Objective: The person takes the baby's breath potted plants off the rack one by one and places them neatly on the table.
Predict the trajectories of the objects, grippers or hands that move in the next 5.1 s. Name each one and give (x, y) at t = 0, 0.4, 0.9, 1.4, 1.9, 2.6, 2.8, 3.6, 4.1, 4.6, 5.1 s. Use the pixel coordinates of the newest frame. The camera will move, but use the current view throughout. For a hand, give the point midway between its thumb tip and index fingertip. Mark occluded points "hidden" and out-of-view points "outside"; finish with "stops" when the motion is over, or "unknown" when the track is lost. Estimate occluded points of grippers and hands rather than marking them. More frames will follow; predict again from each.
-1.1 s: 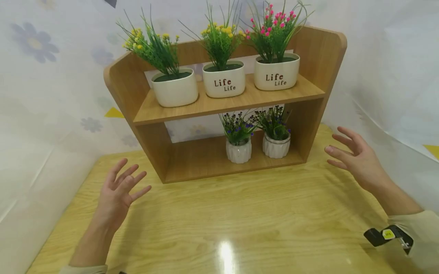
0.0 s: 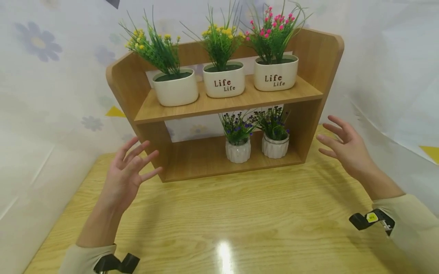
left hand: (142, 146) (150, 130) (150, 97) (154, 84) (156, 81) (166, 74) (167, 75) (168, 77) (168, 77) (168, 80) (169, 84)
right hand: (327, 127) (322, 122) (314, 119) stops

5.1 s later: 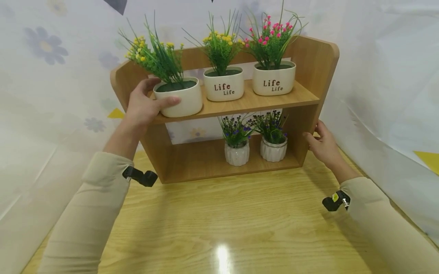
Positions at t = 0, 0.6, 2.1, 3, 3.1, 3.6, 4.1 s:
plain white oval pot with yellow flowers: (179, 95) (188, 103) (165, 166) (138, 192) (135, 193) (118, 200) (108, 205)
left hand: (171, 87) (179, 96) (157, 166) (132, 192) (128, 194) (111, 200) (100, 203)

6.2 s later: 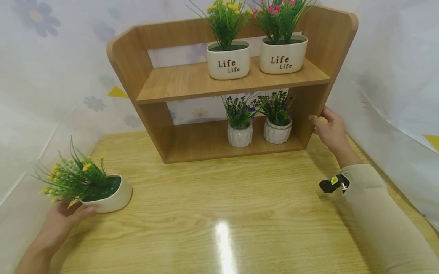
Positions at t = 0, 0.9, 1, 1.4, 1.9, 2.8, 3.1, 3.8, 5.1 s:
left hand: (88, 195) (93, 226) (99, 224) (127, 215) (160, 194) (192, 157) (200, 144) (197, 102) (206, 52)

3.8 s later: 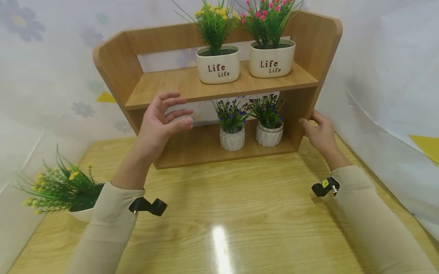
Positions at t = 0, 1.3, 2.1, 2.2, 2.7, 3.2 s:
left hand: (187, 107) (196, 56) (206, 53) (208, 53) (211, 55) (211, 57)

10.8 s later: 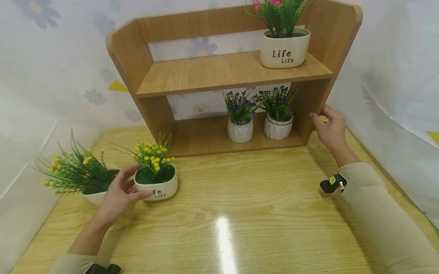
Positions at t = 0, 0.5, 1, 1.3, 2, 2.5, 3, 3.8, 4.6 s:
left hand: (146, 178) (146, 178) (149, 182) (148, 183) (149, 183) (145, 186) (141, 200) (177, 204) (216, 170)

